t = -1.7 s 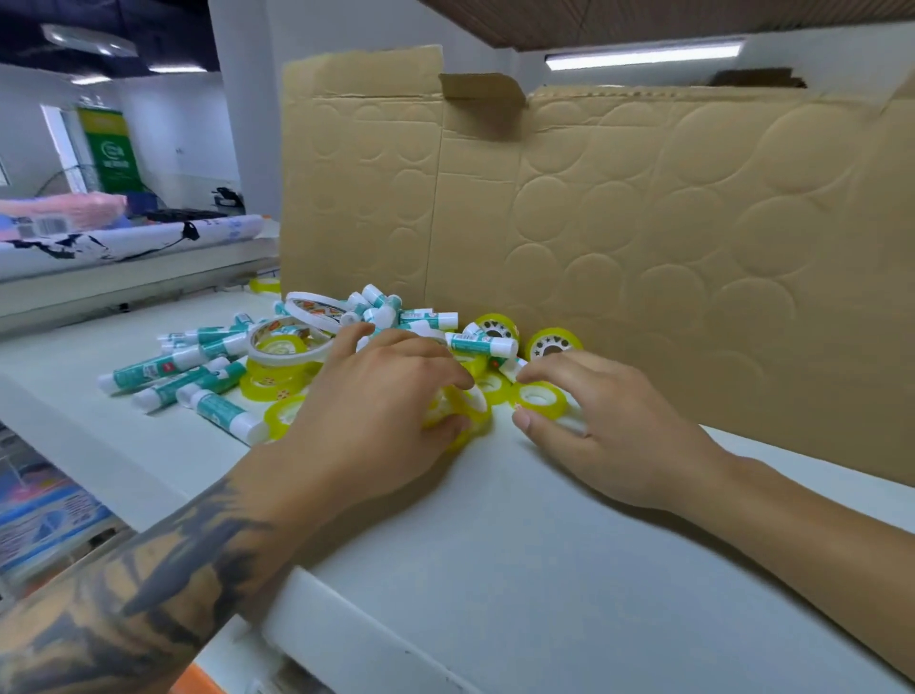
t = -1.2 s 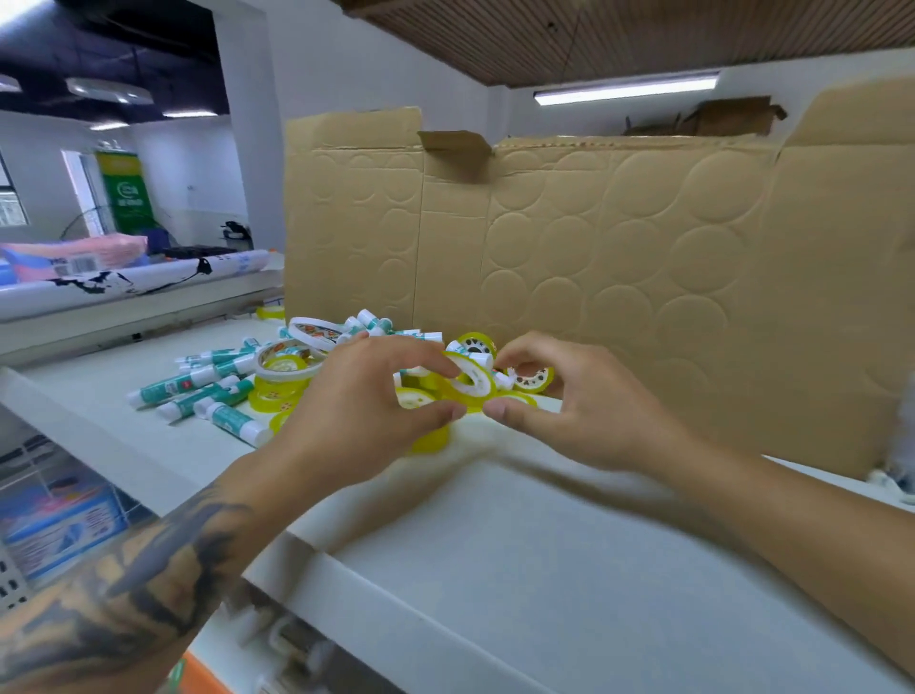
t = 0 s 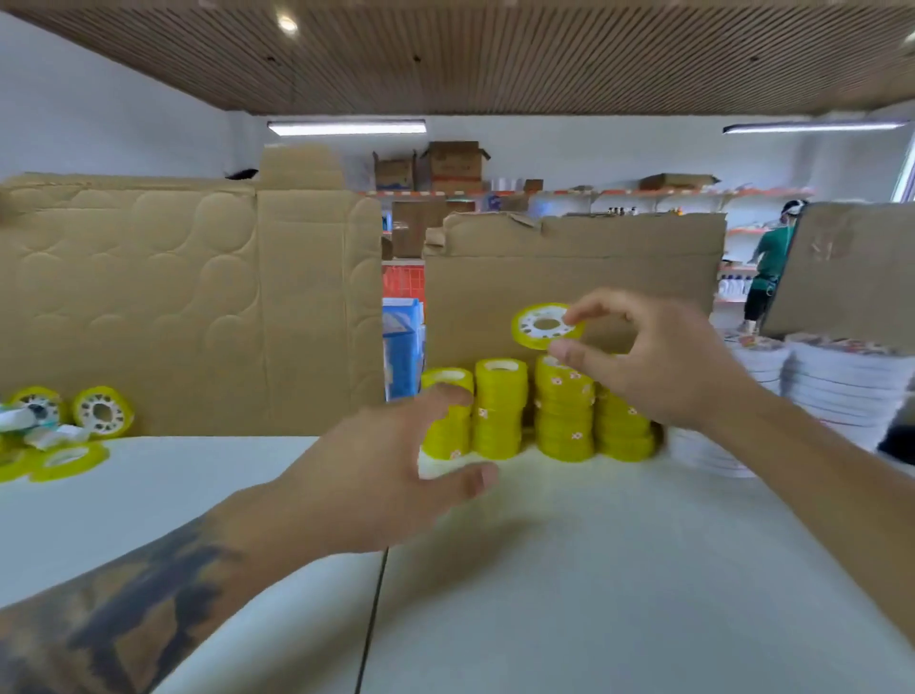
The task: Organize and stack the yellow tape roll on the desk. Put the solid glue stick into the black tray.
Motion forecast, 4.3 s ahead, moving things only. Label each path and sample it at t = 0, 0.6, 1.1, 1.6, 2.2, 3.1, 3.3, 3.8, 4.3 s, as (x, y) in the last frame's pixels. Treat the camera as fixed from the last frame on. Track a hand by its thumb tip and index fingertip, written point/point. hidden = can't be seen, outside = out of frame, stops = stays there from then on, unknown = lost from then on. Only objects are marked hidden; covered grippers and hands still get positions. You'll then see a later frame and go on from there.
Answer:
yellow tape roll: (548, 326) (628, 340) (626, 355) hidden hidden hidden hidden (626, 355) (626, 355)
green and white glue stick: hidden hidden hidden hidden hidden (22, 398) (16, 414) (256, 382) (718, 417)
left hand: (504, 472)/(480, 401) (582, 557)/(571, 469) (580, 557)/(566, 476) (438, 464)/(433, 430) (66, 408)/(71, 381) (46, 389)/(44, 386) (37, 387)/(49, 388) (196, 389)/(235, 412) (656, 469)/(620, 448)
right hand: (553, 346)/(561, 328) (627, 343)/(643, 338) (626, 351)/(618, 345) (494, 410)/(485, 396) (86, 436)/(95, 418) (45, 434)/(61, 407) (16, 420)/(49, 387) (247, 386)/(239, 322) (686, 425)/(702, 374)

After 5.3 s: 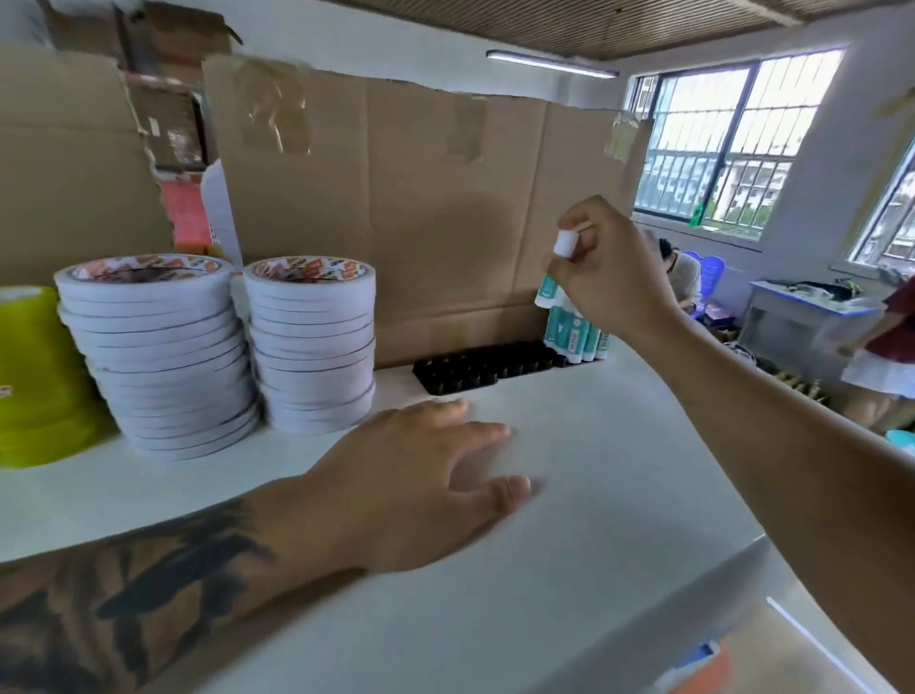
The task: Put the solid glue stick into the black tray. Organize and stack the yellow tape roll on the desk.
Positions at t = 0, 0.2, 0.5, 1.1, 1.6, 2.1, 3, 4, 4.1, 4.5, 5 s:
green and white glue stick: (556, 269) (542, 285) (546, 299) (540, 316) (545, 319) (545, 319) hidden hidden hidden hidden hidden
left hand: (532, 479)/(516, 409) (532, 479)/(516, 403) (532, 476)/(518, 403) (529, 474)/(516, 405) (526, 477)/(515, 417) (414, 652)/(406, 561) unknown
right hand: (554, 260)/(558, 229) (540, 280)/(554, 254) (539, 290)/(559, 270) (536, 302)/(547, 293) (548, 308)/(554, 273) (474, 455)/(488, 384) unknown

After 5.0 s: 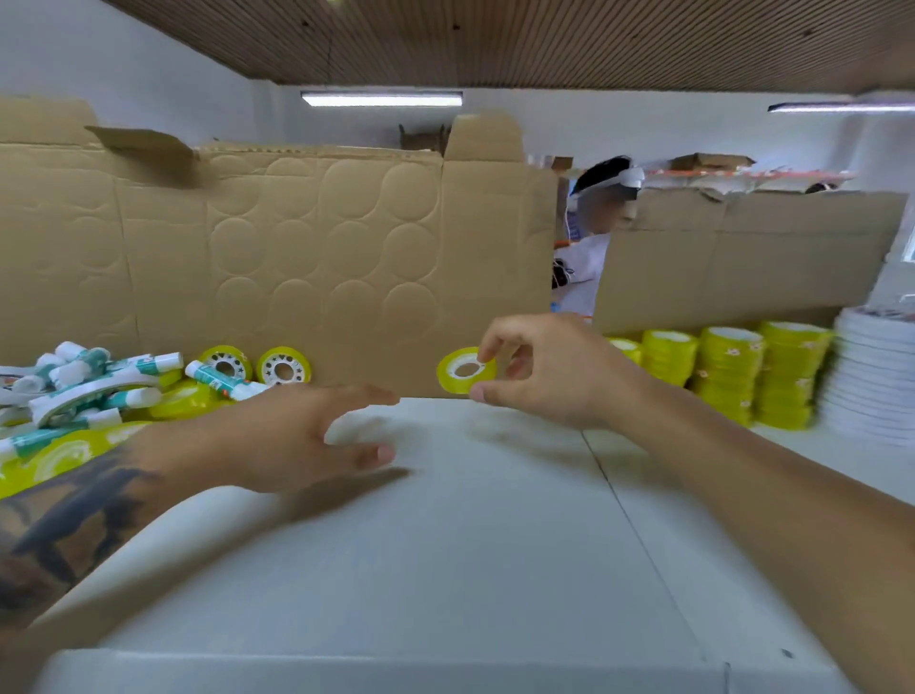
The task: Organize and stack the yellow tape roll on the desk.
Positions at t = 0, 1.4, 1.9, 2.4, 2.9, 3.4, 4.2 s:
yellow tape roll: (466, 371) (625, 340) stops
yellow tape roll: (283, 369) (283, 369) (283, 369) (303, 371) (316, 378) (346, 388) (682, 314)
left hand: (396, 453)/(401, 399) (618, 465)/(584, 442) (398, 389)/(384, 354) (291, 374)/(303, 339) (292, 361)/(292, 360) (313, 376)/(314, 382) (623, 400)/(599, 411)
right hand: (469, 393)/(482, 367) (639, 350)/(641, 330) (466, 378)/(463, 352) (352, 420)/(362, 389) (342, 432)/(348, 385) (316, 423)/(337, 363) (704, 342)/(724, 318)

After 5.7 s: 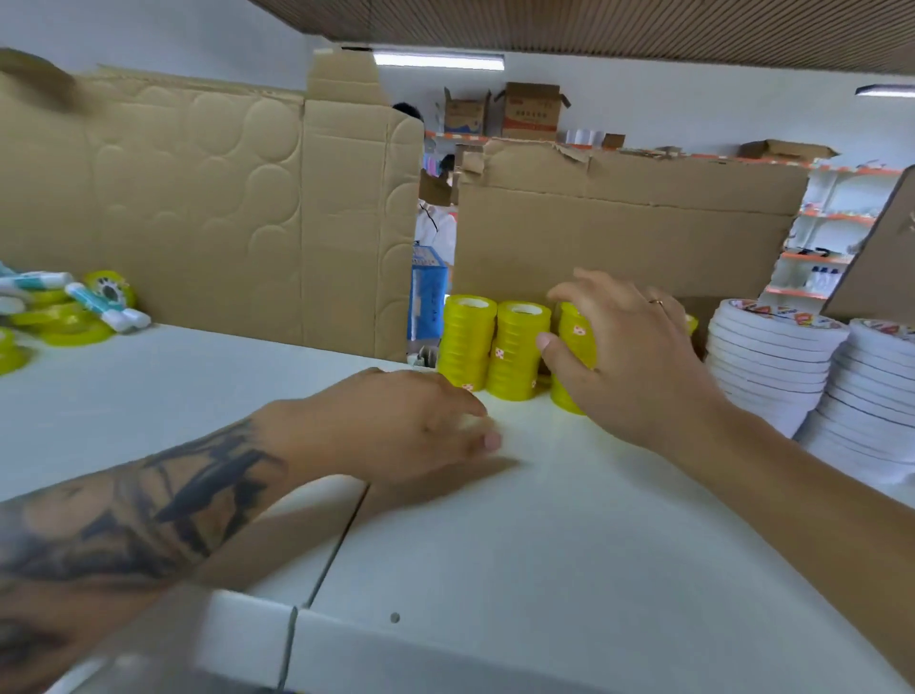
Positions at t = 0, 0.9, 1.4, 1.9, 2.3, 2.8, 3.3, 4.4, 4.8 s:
yellow tape roll: hidden hidden outside outside outside (89, 222) (500, 249) (653, 310) (641, 309)
left hand: (506, 435)/(492, 422) (0, 349)/(57, 311) outside/(27, 333) outside/(2, 262) outside (29, 134)/(81, 197) (442, 192)/(468, 329) (540, 497)/(551, 435) (539, 481)/(539, 419)
right hand: (544, 338)/(547, 307) (78, 317)/(122, 305) (50, 362)/(86, 350) outside outside (52, 256)/(63, 148) (486, 281)/(525, 253) (653, 310)/(686, 316) (602, 320)/(614, 298)

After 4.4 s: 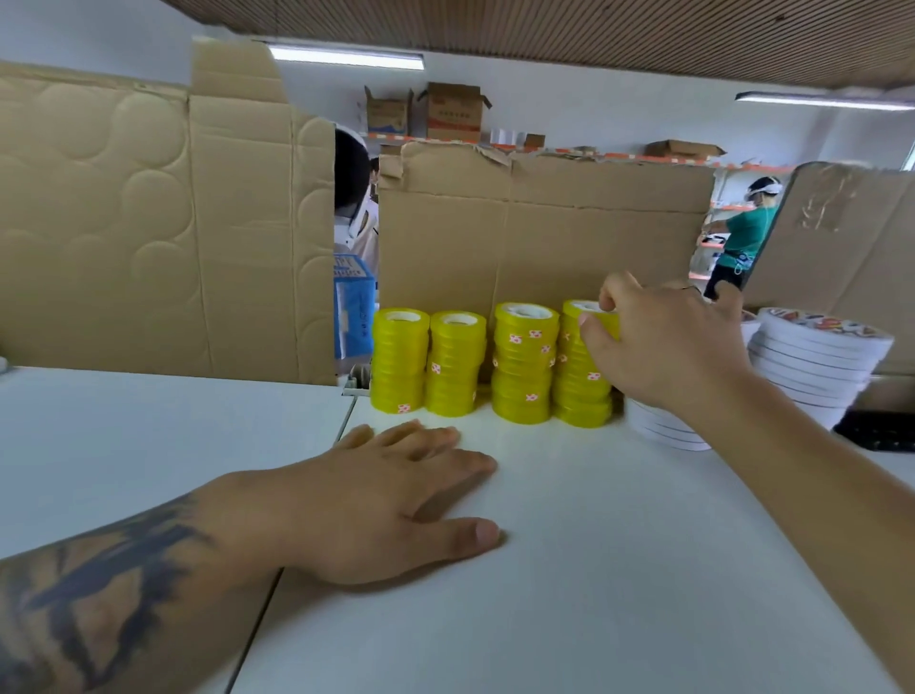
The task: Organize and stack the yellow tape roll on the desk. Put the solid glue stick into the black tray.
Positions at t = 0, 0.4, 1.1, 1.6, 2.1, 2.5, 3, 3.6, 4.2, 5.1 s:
green and white glue stick: outside outside outside outside outside outside outside (702, 329) outside outside
left hand: (493, 527)/(499, 453) (491, 510)/(486, 436) outside outside outside outside outside (622, 452)/(570, 450) outside outside
right hand: (589, 314)/(620, 317) (541, 329)/(551, 304) outside/(84, 368) outside/(51, 407) outside outside outside (656, 339)/(667, 321) outside outside

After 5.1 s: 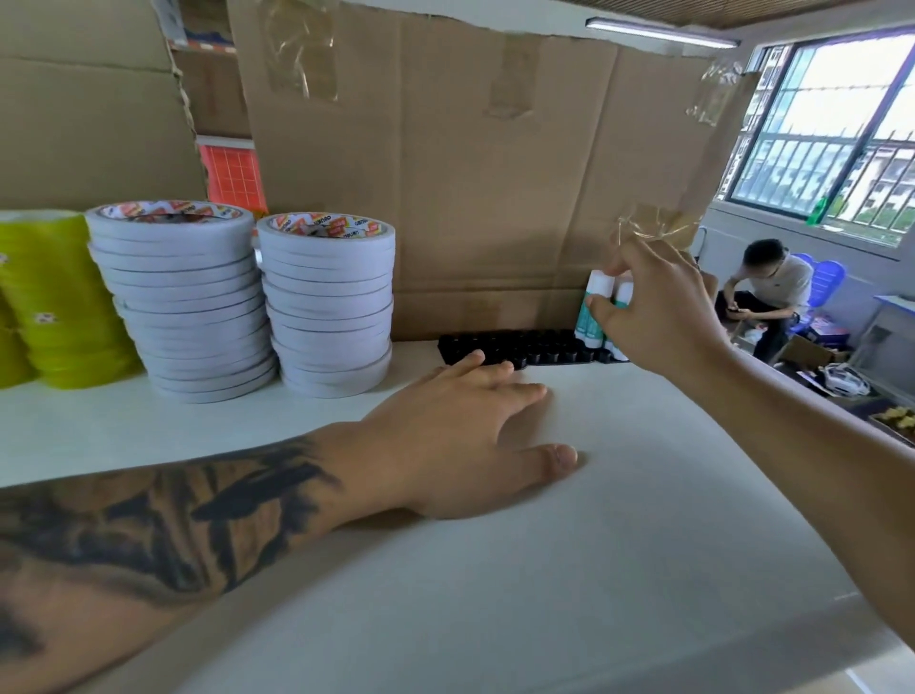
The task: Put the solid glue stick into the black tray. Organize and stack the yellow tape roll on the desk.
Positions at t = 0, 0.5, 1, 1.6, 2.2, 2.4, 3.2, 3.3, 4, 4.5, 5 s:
left hand: (578, 454)/(549, 377) (579, 454)/(554, 377) (246, 558)/(297, 443) outside outside outside outside unknown
right hand: (595, 301)/(610, 278) (606, 292)/(615, 277) (236, 394)/(288, 363) outside outside outside outside outside unknown

